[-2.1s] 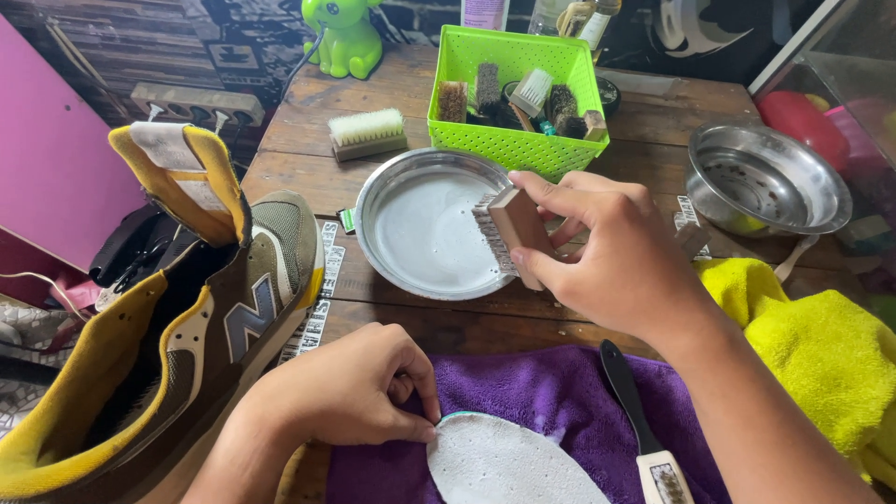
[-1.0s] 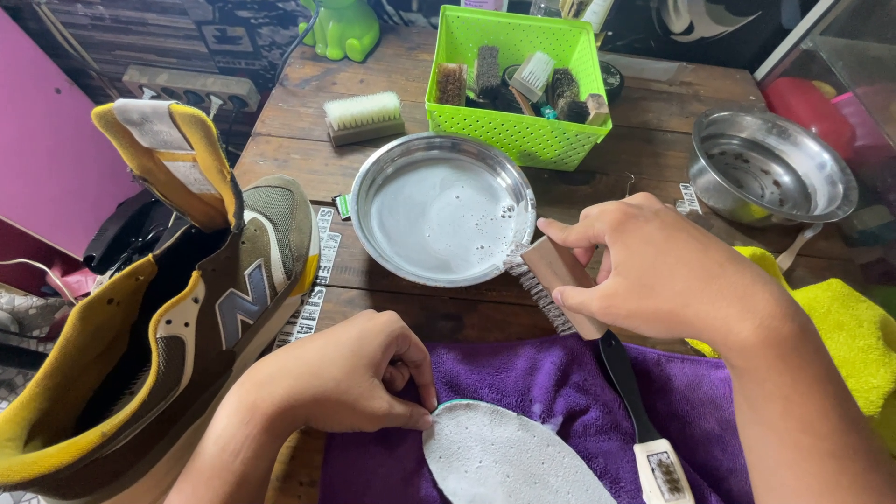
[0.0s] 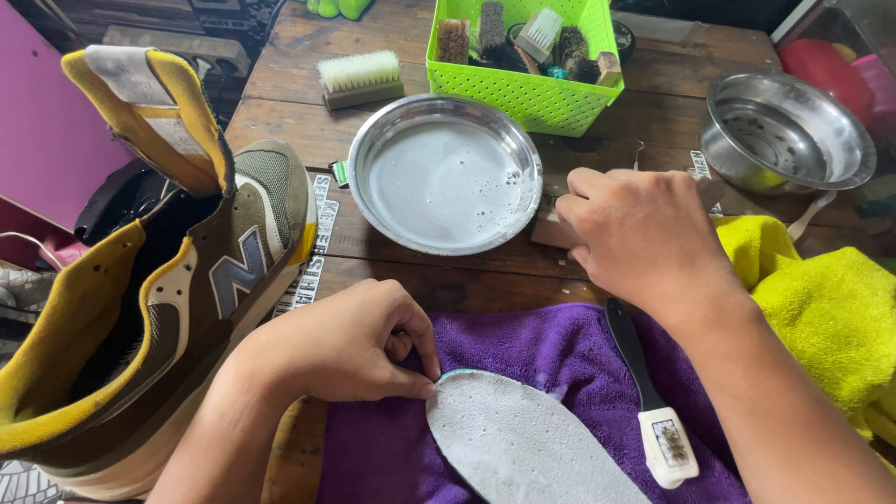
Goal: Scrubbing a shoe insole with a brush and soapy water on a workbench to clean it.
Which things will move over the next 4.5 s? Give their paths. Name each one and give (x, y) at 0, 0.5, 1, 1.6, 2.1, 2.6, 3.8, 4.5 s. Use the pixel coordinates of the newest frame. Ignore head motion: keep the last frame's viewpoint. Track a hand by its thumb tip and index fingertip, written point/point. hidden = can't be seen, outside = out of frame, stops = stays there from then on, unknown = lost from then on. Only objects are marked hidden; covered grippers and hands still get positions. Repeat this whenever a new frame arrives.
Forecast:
wooden block scrub brush: (563, 227) (572, 237) (575, 267) stops
black-handled brush with white head: (650, 399) (650, 399) (648, 396) (699, 372) (566, 418) (530, 413) (516, 411) (510, 432)
left hand: (431, 398)/(430, 388) (431, 397)/(427, 388) (443, 404)/(427, 399) (437, 399)/(418, 404) (425, 402)/(411, 406) (426, 409)/(376, 390) (421, 408)/(383, 386) (419, 407)/(393, 388)
right hand: (580, 247)/(587, 229) (581, 275)/(572, 252) (615, 355)/(674, 362) (732, 353)/(728, 320) (574, 420)/(558, 388) (535, 416)/(530, 401) (533, 417)/(509, 402) (506, 456)/(502, 425)

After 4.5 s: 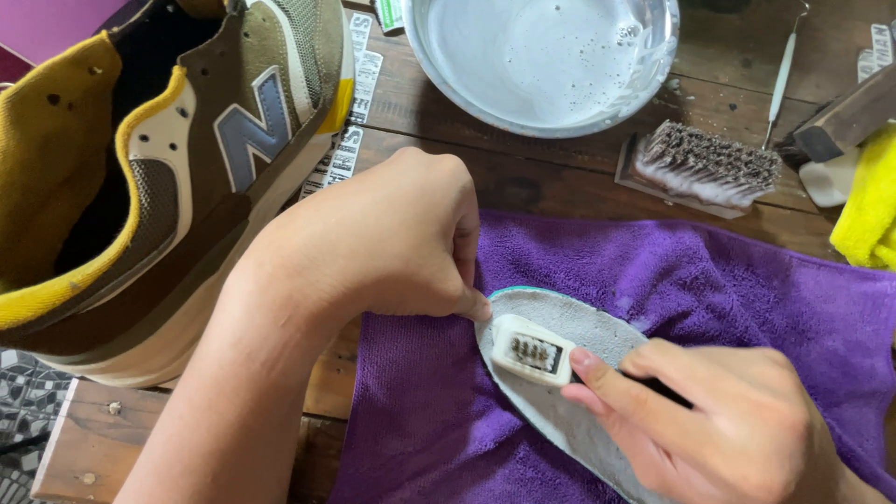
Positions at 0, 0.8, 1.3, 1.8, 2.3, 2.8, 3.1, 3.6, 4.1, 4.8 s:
black-handled brush with white head: (582, 367) (612, 382) (635, 396) (592, 348) (621, 427) (568, 387) (562, 387) (631, 465) (614, 450) (569, 422)
left hand: (474, 326)/(444, 302) (472, 317)/(456, 310) (472, 321)/(450, 310) (474, 321)/(456, 312) (475, 321)/(455, 311) (479, 312)/(480, 314) stops
right hand: (574, 392)/(576, 359) (610, 393)/(602, 372) (637, 415)/(614, 388) (585, 370)/(594, 340) (620, 437)/(632, 418) (553, 386)/(564, 381) (547, 396)/(553, 379) (629, 473)/(649, 467) (620, 449)/(628, 444) (575, 426)/(576, 423)

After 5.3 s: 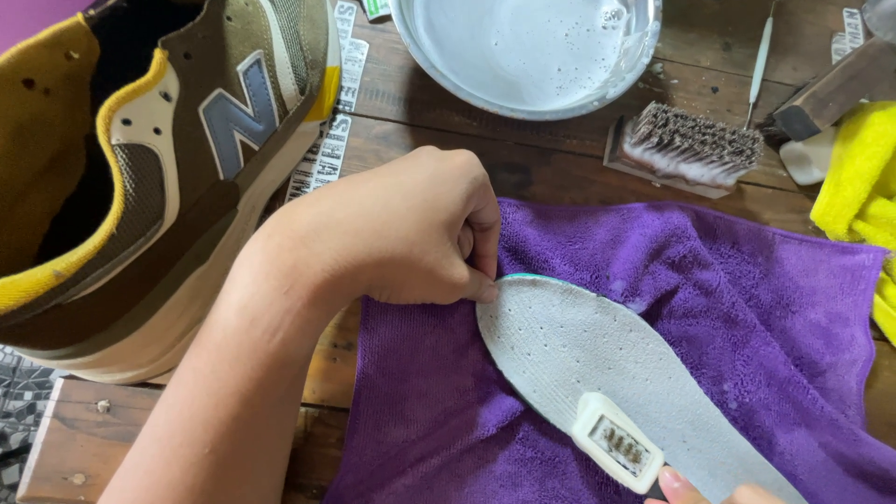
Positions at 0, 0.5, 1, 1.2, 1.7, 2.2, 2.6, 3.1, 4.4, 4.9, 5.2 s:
black-handled brush with white head: (658, 479) (656, 474) (592, 374) (569, 368) (647, 488) (637, 361) (649, 365) (579, 308) (694, 368) (740, 387) (679, 345)
left hand: (482, 297)/(476, 295) (484, 298)/(478, 296) (493, 304)/(488, 298) (488, 301)/(486, 295) (486, 304)/(483, 294) (494, 307)/(487, 297) (485, 302)/(486, 295) (482, 305)/(477, 291) (485, 306)/(485, 295) (491, 301)/(504, 297) (523, 303)/(509, 304)
right hand: (685, 408)/(701, 391) (758, 305)/(759, 290) (604, 383)/(597, 375) (594, 388)/(578, 361) (675, 452)/(658, 426) (659, 380)/(639, 366) (674, 378)/(644, 363) (601, 311)/(581, 311) (723, 395)/(702, 370) (752, 405)/(742, 395) (695, 358)/(688, 362)

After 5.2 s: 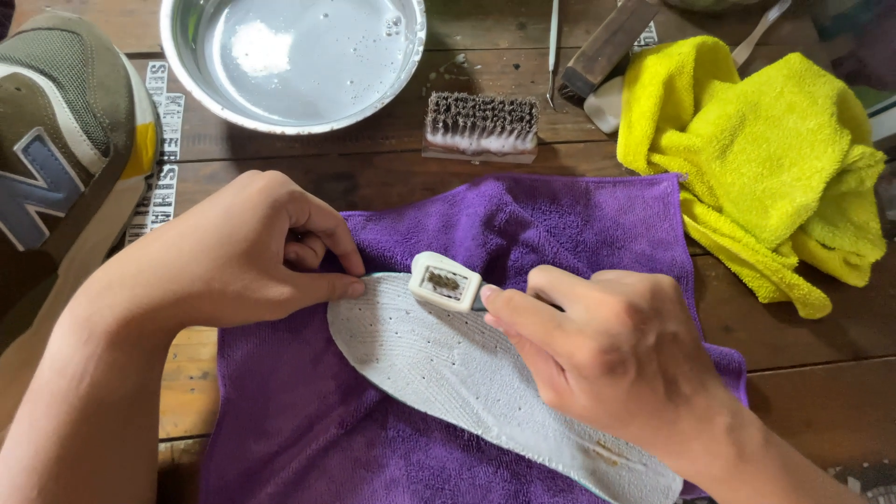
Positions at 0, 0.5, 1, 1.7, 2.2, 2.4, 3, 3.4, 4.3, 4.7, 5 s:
black-handled brush with white head: (487, 297) (615, 397) (537, 357) (669, 462) (445, 333) (501, 362) (659, 391) (429, 318) (447, 332) (391, 352) (419, 368)
left hand: (359, 293)/(349, 297) (338, 287)/(347, 297) (352, 291)/(341, 292) (345, 286)/(347, 293) (356, 289)/(347, 293) (347, 288)/(343, 290) (360, 288)/(341, 299) (345, 292)/(359, 297) (346, 295)/(356, 281) (342, 291)/(354, 282) (319, 270)/(345, 294)
right hand: (501, 305)/(498, 310) (641, 414)/(620, 402) (549, 367)/(536, 362) (698, 466)/(670, 450) (466, 340)/(446, 337) (547, 373)/(510, 369) (681, 413)/(654, 385) (455, 319)/(447, 330) (462, 338)/(453, 331) (403, 363)/(391, 353) (435, 377)/(423, 379)

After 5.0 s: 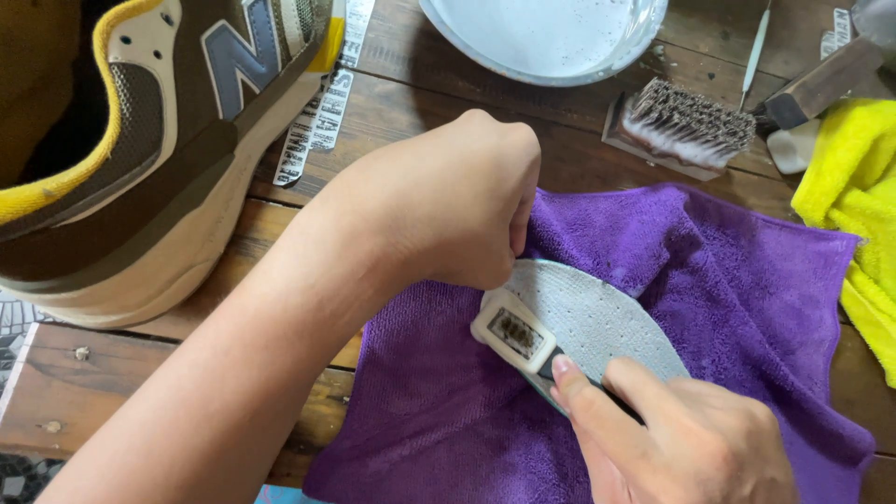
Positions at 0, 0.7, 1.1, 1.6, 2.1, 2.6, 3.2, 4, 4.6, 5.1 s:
black-handled brush with white head: (557, 364) (694, 394) (743, 284) (740, 212) (697, 258) (600, 243) (573, 229) (577, 228) (651, 348) (604, 241)
left hand: (482, 233)/(500, 266) (503, 285)/(496, 279) (514, 306)/(489, 295) (515, 258)/(490, 248) (497, 222)/(484, 221) (493, 236)/(486, 223) (484, 222)/(490, 216) (481, 215)/(495, 215) (497, 232)/(497, 213) (506, 243)/(502, 226)
right hand: (574, 377)/(562, 377) (711, 404)/(693, 381) (762, 290)/(737, 293) (756, 213)/(741, 220) (716, 257)/(700, 250) (603, 258)/(593, 236) (582, 226)/(574, 222) (580, 227)/(578, 217) (658, 346)/(642, 322) (609, 234)/(609, 232)

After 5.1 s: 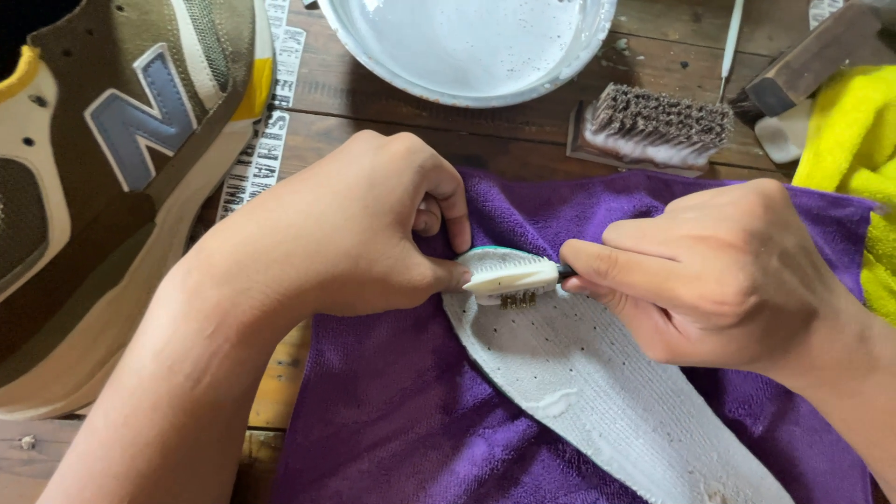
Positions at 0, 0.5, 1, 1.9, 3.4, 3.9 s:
black-handled brush with white head: (567, 272) (651, 415) (654, 295) (587, 265) (608, 321) (574, 310)
left hand: (460, 283)/(457, 263) (463, 289)/(466, 268) (464, 278)/(462, 270) (452, 266)/(463, 270) (455, 270)/(461, 268) (464, 274)/(460, 275)
right hand: (571, 264)/(572, 261) (651, 422)/(642, 388) (661, 300)/(655, 288) (605, 258)/(592, 255) (631, 325)/(615, 319) (591, 316)/(583, 309)

